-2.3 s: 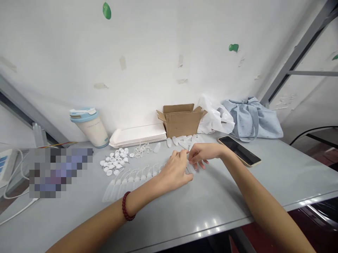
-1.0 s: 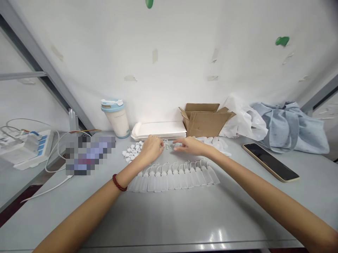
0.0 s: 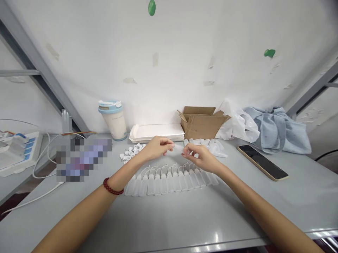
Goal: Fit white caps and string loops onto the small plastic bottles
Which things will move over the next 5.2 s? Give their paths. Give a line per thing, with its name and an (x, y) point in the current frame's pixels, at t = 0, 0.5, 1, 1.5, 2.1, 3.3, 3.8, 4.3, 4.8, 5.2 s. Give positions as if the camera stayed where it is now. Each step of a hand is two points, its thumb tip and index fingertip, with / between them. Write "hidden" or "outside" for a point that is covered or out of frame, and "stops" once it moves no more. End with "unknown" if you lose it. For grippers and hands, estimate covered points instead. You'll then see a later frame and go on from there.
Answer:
small translucent plastic bottle: (185, 150) (188, 152) (189, 153) (190, 153) (188, 151) (190, 151) (195, 145) hidden hidden hidden
white cap with string loop: (174, 145) (178, 147) (182, 151) (183, 153) (181, 149) (182, 144) hidden hidden hidden hidden
left hand: (176, 145)/(175, 149) (178, 148)/(178, 151) (182, 151)/(183, 154) (184, 154)/(184, 157) (187, 153)/(186, 153) (191, 146)/(192, 156) (198, 155)/(198, 145) (226, 168)/(217, 160) (228, 179)/(221, 172) (226, 182)/(221, 172)
right hand: (185, 155)/(187, 157) (190, 157)/(189, 161) (195, 158)/(193, 163) (194, 159)/(193, 163) (186, 158)/(184, 150) (188, 154)/(186, 144) (193, 150)/(198, 147) (218, 163)/(220, 159) (221, 172)/(221, 171) (220, 173)/(221, 175)

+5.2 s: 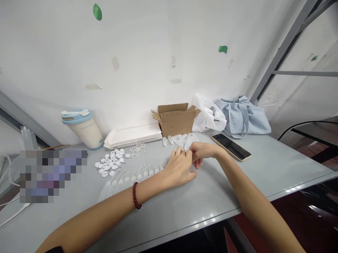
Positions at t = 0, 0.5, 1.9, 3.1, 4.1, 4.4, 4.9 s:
small translucent plastic bottle: hidden (177, 144) (162, 139) (147, 157) (146, 163) (146, 161) (148, 163)
white cap with string loop: hidden hidden (133, 155) (130, 157) (142, 163) (143, 158) (148, 151)
left hand: (195, 171)/(191, 163) (132, 152)/(132, 153) (131, 158)/(134, 159) (127, 152)/(129, 156) (137, 164)/(141, 161) (140, 167)/(145, 156) (143, 171)/(148, 157)
right hand: (190, 164)/(192, 165) (178, 149)/(182, 153) (159, 142)/(156, 138) (150, 163)/(154, 163) (146, 168)/(145, 162) (147, 167)/(144, 153) (147, 163)/(145, 155)

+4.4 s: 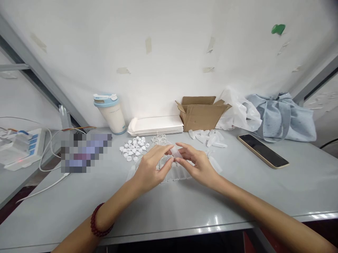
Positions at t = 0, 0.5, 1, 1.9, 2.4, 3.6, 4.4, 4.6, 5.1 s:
small translucent plastic bottle: (176, 152) (179, 154) (177, 160) (134, 221) (133, 211) stops
small translucent plastic bottle: hidden hidden hidden hidden hidden (193, 135) (188, 138) (184, 149) (180, 155)
white cap with string loop: (172, 148) (176, 142) (174, 146) (141, 191) stops
white cap with string loop: hidden hidden hidden hidden hidden (161, 145) (160, 149) (167, 154) (172, 157)
left hand: (170, 158)/(177, 147) (172, 162)/(181, 149) (176, 166)/(180, 149) (122, 229)/(147, 207) (127, 220)/(143, 199) (163, 146)/(165, 150) (164, 145)/(164, 151) (171, 150)/(171, 158) (175, 154)/(173, 165)
right hand: (177, 159)/(174, 144) (179, 154)/(173, 146) (179, 157)/(169, 152) (175, 161)/(172, 168) (175, 160)/(173, 166) (199, 137)/(190, 136) (191, 144)/(183, 137) (181, 149)/(178, 146) (177, 157)/(177, 154)

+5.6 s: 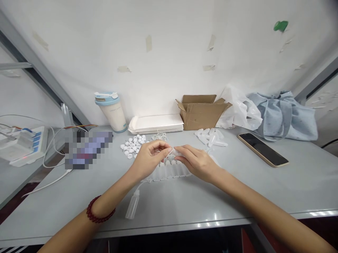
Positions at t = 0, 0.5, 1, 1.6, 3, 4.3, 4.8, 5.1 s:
small translucent plastic bottle: (176, 153) (179, 154) (178, 156) (176, 162) (138, 209) (135, 206) stops
white cap with string loop: (171, 153) (170, 152) (172, 153) (174, 153) (145, 188) (142, 187) stops
left hand: (172, 149)/(172, 153) (174, 152)/(175, 151) (176, 151)/(171, 159) (178, 170)/(182, 154) (133, 222)/(144, 198) (134, 220)/(141, 195) (136, 203)/(140, 179) (156, 147)/(157, 145)
right hand: (177, 158)/(175, 151) (178, 158)/(174, 149) (175, 160)/(173, 155) (176, 155)/(170, 157) (172, 161)/(174, 168) (173, 162)/(174, 168) (185, 142)/(186, 149) (204, 130)/(203, 132)

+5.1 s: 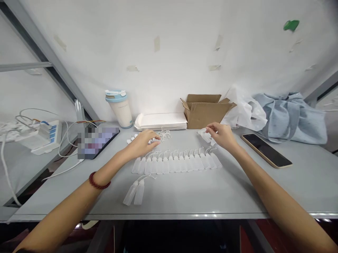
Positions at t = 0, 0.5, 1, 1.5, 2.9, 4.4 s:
small translucent plastic bottle: (204, 134) (206, 136) (204, 135) (203, 133) (181, 150) (181, 148)
white cap with string loop: hidden (166, 132) (166, 130) (159, 128) (175, 147) (178, 143)
left hand: (160, 142)/(161, 141) (167, 132)/(167, 133) (167, 129)/(166, 131) (159, 129)/(158, 129) (179, 149)/(179, 150) (170, 142)/(167, 127)
right hand: (207, 129)/(206, 131) (206, 132)/(203, 132) (204, 138)/(202, 133) (199, 136)/(196, 131) (180, 156)/(179, 143) (178, 153)/(178, 145)

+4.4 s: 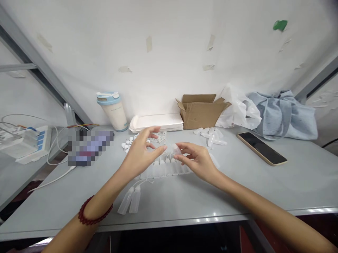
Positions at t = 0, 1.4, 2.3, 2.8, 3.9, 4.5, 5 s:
small translucent plastic bottle: (177, 150) (142, 206) stops
small translucent plastic bottle: hidden hidden (201, 132) (202, 133) (197, 133) (174, 147) (172, 152)
white cap with string loop: (174, 145) (147, 186) stops
white cap with string loop: hidden hidden hidden (163, 136) (154, 138) (163, 144) (166, 149)
left hand: (165, 145)/(162, 130) (136, 216)/(145, 198) (147, 142)/(149, 142) (161, 137)/(163, 135) (153, 135)/(155, 139) (163, 148)/(160, 143) (165, 151)/(169, 150)
right hand: (174, 156)/(173, 148) (173, 160)/(172, 172) (207, 130)/(205, 131) (204, 132)/(198, 131) (196, 133)/(190, 126) (179, 152)/(181, 153) (175, 158)/(175, 156)

